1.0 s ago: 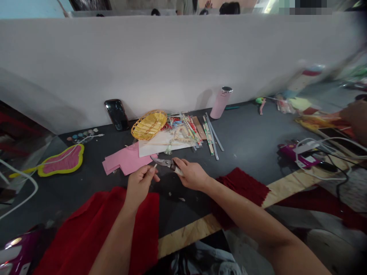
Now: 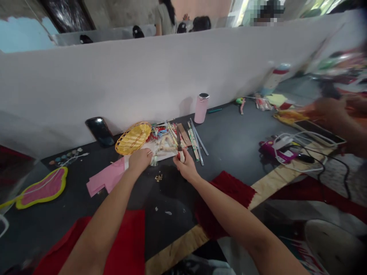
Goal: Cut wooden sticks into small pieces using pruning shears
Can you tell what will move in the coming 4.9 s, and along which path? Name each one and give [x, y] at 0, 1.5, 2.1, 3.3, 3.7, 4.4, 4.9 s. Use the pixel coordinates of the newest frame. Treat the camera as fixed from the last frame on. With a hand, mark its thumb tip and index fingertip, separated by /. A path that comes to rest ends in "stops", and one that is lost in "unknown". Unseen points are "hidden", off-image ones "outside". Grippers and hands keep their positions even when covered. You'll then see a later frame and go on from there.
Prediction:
pruning shears: hidden [174, 149] [174, 151] [174, 152] [174, 148] [142, 162] [159, 146]
thin wooden stick: hidden hidden hidden hidden hidden [142, 181] [115, 182]

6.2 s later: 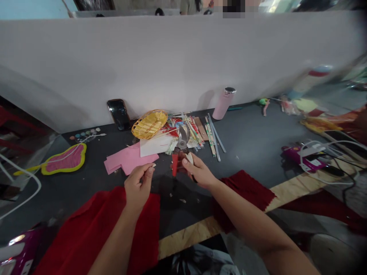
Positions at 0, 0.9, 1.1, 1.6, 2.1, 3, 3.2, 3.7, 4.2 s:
pruning shears: [182, 148] [182, 149] [187, 147] [169, 164] stops
right hand: [183, 160]/[178, 159] [183, 161]/[178, 152] [188, 157]/[181, 149] [183, 168]/[169, 156] [183, 166]/[170, 155] [183, 168]/[169, 157] [182, 169]/[169, 157] [182, 168]/[171, 156] [182, 172]/[172, 157]

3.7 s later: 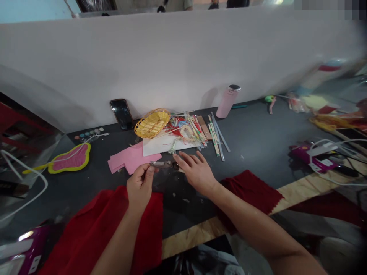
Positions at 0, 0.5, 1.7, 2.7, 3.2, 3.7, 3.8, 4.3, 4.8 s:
thin wooden stick: [147, 169] [148, 170] [150, 172] [152, 167] stops
right hand: [185, 168]/[174, 156] [186, 172]/[174, 156] [188, 176]/[175, 155] [187, 172]/[179, 154] [186, 172]/[178, 154] [188, 171]/[178, 153] [188, 170]/[178, 153] [185, 170]/[178, 156] [189, 170]/[178, 154]

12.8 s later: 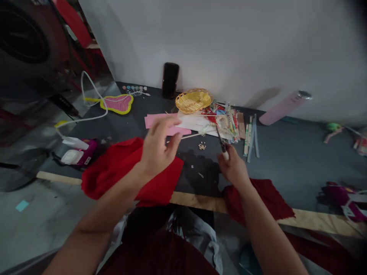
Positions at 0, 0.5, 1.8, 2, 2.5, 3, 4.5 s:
pruning shears: [222, 145] [204, 147] [203, 149] [202, 150] [202, 149] [201, 151] [205, 148]
thin wooden stick: [190, 136] [172, 140] [177, 144] stops
left hand: [183, 137]/[184, 126] [191, 138]/[192, 139] [193, 142]/[192, 147] [191, 141]/[191, 147] [193, 144]/[192, 148] [191, 145]/[190, 148] [189, 142]/[188, 146]
right hand: [219, 155]/[221, 144] [206, 155]/[207, 139] [206, 157]/[206, 141] [207, 159]/[205, 144] [208, 159]/[207, 141] [208, 161]/[204, 145] [211, 159]/[208, 141]

